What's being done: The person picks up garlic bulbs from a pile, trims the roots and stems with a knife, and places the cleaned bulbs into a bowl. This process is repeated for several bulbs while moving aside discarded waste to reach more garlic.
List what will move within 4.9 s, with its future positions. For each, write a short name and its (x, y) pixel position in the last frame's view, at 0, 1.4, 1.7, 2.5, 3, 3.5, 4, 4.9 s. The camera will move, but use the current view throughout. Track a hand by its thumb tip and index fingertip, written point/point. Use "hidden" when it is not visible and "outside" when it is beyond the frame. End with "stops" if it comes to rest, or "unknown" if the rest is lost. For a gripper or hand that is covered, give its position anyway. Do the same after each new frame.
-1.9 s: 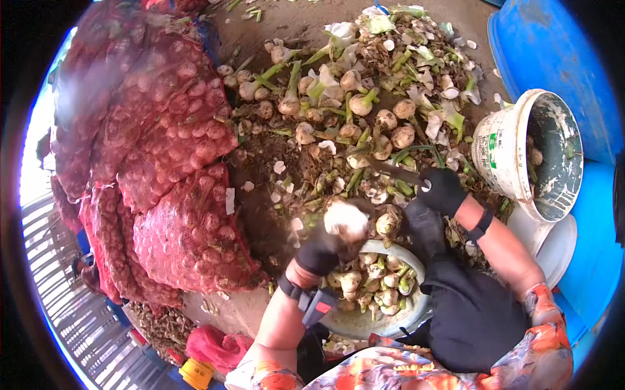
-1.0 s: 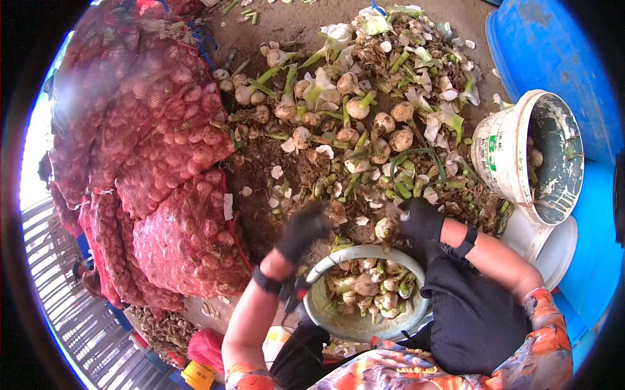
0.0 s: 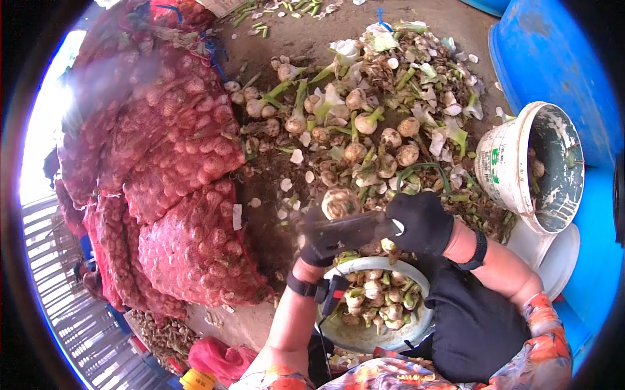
broad-bladed knife: (350, 231) (384, 198) (393, 191) (380, 194) (361, 245) (389, 224) (400, 203) (391, 229)
garlic bulb with thin stem: (340, 205) (340, 224) (380, 294) hidden hidden hidden hidden hidden
large garlic bulb: (355, 152) (355, 152) (355, 152) (329, 181) (360, 224) (365, 232) (379, 258) (351, 278)
left hand: (342, 219)/(341, 196) (328, 229)/(338, 214) (331, 224)/(339, 215) (343, 187)/(327, 169) (375, 247)/(357, 212) (395, 253)/(386, 223) (396, 286)/(397, 250) (356, 281)/(363, 264)
right hand: (388, 228)/(391, 219) (397, 234)/(402, 229) (412, 228)/(417, 222) (404, 215)/(408, 208) (400, 238)/(401, 229) (423, 229)/(424, 223) (422, 215)/(424, 210) (412, 243)/(416, 236)

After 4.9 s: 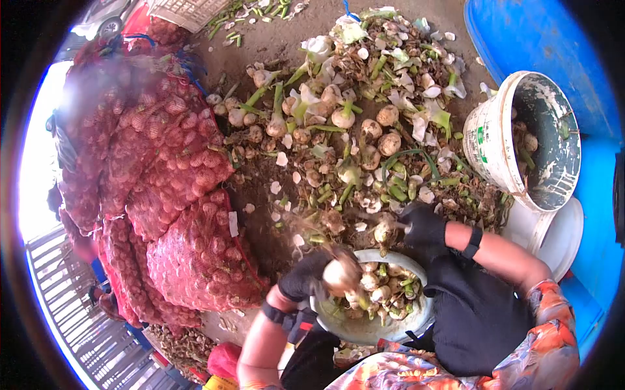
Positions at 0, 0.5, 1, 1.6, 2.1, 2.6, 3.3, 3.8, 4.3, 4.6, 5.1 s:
broad-bladed knife: (379, 220) (396, 155) (347, 225) (354, 248) (357, 250) (378, 196) (377, 231) (380, 175) (376, 160) (340, 208) (341, 238)
large garlic bulb: (341, 274) (362, 295) stops
pale garlic bulb with thick stem: (350, 174) (348, 175) (339, 205) (353, 228) (353, 227) (331, 219) (335, 234) (400, 274) stops
garlic bulb with long stem: (301, 136) (301, 136) (301, 136) (301, 136) (301, 136) (301, 136) (301, 136) (295, 132) (293, 158) (316, 189) (346, 215)
left hand: (337, 278)/(346, 260) (350, 174)/(348, 161) (341, 215)/(340, 199) (363, 260)/(361, 236) (368, 253)/(358, 216) (335, 215)/(346, 206) (346, 244)/(349, 226) (307, 140)/(311, 132) (300, 170)/(287, 153) (312, 205)/(305, 185) (356, 237)/(352, 218)
right hand: (402, 233)/(406, 225) (407, 197)/(407, 187) (387, 223)/(388, 216) (390, 233)/(384, 223) (395, 235)/(393, 225) (405, 211)/(409, 204) (398, 235)/(400, 226) (400, 208)/(400, 200) (395, 197)/(397, 190) (377, 215)/(382, 208) (380, 230)/(383, 222)

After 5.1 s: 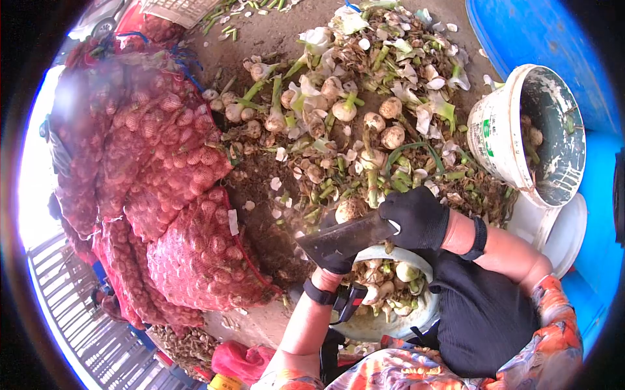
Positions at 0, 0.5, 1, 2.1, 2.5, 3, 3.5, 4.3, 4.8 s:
broad-bladed knife: (347, 237) (384, 181) (396, 170) (383, 173) (397, 161) (407, 124) (359, 192) (393, 177) (379, 187)
garlic bulb with long stem: (352, 213) (356, 224) (349, 222) (355, 227) hidden hidden hidden hidden hidden
white garlic bulb with green stem: (344, 110) (344, 110) (344, 110) (344, 110) (344, 110) (351, 113) (343, 173) (355, 248) (331, 207)
left hand: (361, 234)/(357, 215) (379, 245)/(367, 223) (369, 228)/(367, 220) (366, 221)/(372, 225) (328, 195)/(337, 191) (350, 135)/(350, 131) (350, 184)/(352, 175) (368, 301)/(373, 234) (304, 210)/(327, 191)
right hand: (387, 227)/(390, 220) (410, 200)/(414, 192) (405, 198)/(411, 191) (399, 215)/(400, 204) (409, 202)/(414, 195) (417, 167)/(419, 160) (399, 190)/(400, 184) (418, 198)/(425, 191) (389, 207)/(395, 202)

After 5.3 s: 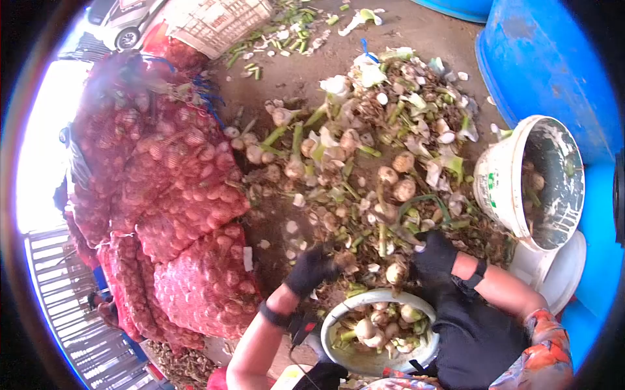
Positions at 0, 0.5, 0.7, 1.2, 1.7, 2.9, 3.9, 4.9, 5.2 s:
broad-bladed knife: (400, 232) (421, 189) (397, 199) (351, 302) (383, 242) (420, 208) (386, 276) (403, 243) (416, 227)
pinkish garlic bulb: (349, 141) (349, 141) (343, 170) (343, 284) (366, 318) hidden hidden hidden hidden
dirty garlic bulb with long stem: (385, 212) (385, 212) (385, 212) (385, 212) (385, 212) (385, 212) (385, 256) (352, 257) (367, 320)
left hand: (340, 264)/(339, 248) (363, 145)/(336, 142) (355, 186)/(341, 175) (365, 310)/(343, 269) (380, 332)/(382, 313) (393, 232)/(375, 205) (403, 282)/(398, 254) (354, 267)/(353, 249) (365, 277)/(359, 254)
right hand: (410, 251)/(415, 249) (424, 224)/(428, 223) (419, 235)/(422, 229) (392, 292)/(393, 284) (412, 253)/(413, 245) (426, 243)/(426, 240) (418, 266)/(417, 258) (419, 254)/(424, 250) (427, 250)/(431, 248)

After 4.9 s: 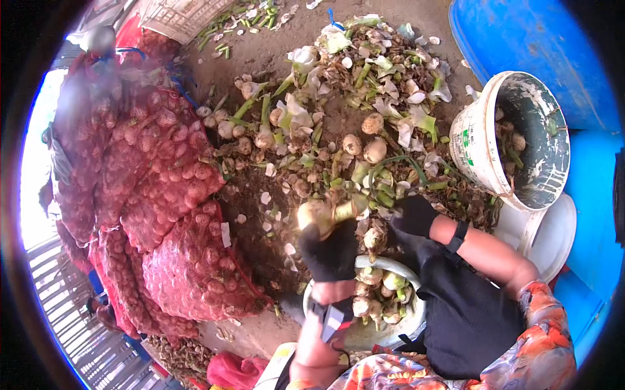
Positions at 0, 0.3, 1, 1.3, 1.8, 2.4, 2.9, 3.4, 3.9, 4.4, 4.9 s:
broad-bladed knife: (376, 205) (389, 187) (357, 194) (349, 227) (377, 187) (374, 162) (378, 158) (392, 156) (401, 154) (391, 148) (347, 227)
dirty garlic bulb with long stem: (315, 215) (341, 285) hidden hidden hidden hidden hidden hidden hidden hidden hidden
round dirt-speckled garlic bulb: (352, 144) (352, 144) (345, 171) (350, 199) (361, 243) (320, 206) (360, 245) (346, 280) hidden hidden hidden
large dirt-speckled garlic bulb: (375, 150) (375, 150) (375, 150) (375, 150) (375, 150) (375, 150) (375, 150) (375, 150) (377, 147) (334, 161) (349, 199)
left hand: (315, 223)/(315, 206) (333, 238)/(328, 216) (358, 182)/(344, 157) (362, 220)/(344, 190) (371, 266)/(377, 232) (318, 211)/(327, 192) (363, 236)/(366, 238) (353, 289)/(359, 276) (389, 154)/(367, 152) (350, 171)/(329, 146) (365, 219)/(344, 185)
right hand: (394, 215)/(399, 212) (402, 211)/(407, 209) (390, 197)/(396, 193) (386, 216)/(389, 208) (401, 199)/(402, 195) (380, 221)/(378, 202) (390, 196)/(389, 184) (397, 207)/(402, 199) (412, 192)/(421, 187) (413, 164)/(416, 157) (387, 212)/(388, 205)

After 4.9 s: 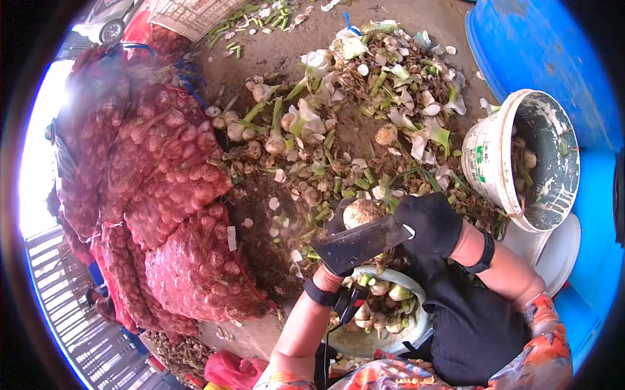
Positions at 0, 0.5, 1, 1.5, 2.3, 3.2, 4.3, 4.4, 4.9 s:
broad-bladed knife: (359, 244) (402, 188) (365, 208) (386, 201) (371, 215) (400, 194) (399, 194) (377, 216) (377, 196)
large dirt-speckled garlic bulb: (362, 215) (374, 269) (322, 217) (348, 295) hidden hidden hidden hidden hidden
garlic bulb with muddy roots: (382, 250) (382, 250) (382, 250) (382, 250) (361, 200) (374, 254) (353, 250) (314, 209) (326, 231)
left hand: (379, 237)/(358, 200) (379, 303)/(385, 244) (307, 219)/(322, 198) (337, 311)/(355, 278) (367, 234)/(366, 222) (381, 291)/(382, 238) (343, 265)/(359, 237) (282, 213)/(323, 202) (317, 236)/(324, 219)
right hand: (400, 230)/(402, 223) (427, 203)/(430, 201) (389, 238)/(394, 232) (404, 227)/(407, 220) (404, 225)/(404, 218) (420, 216)/(422, 210) (417, 214)/(419, 208) (408, 235)/(414, 231) (390, 228)/(393, 220)

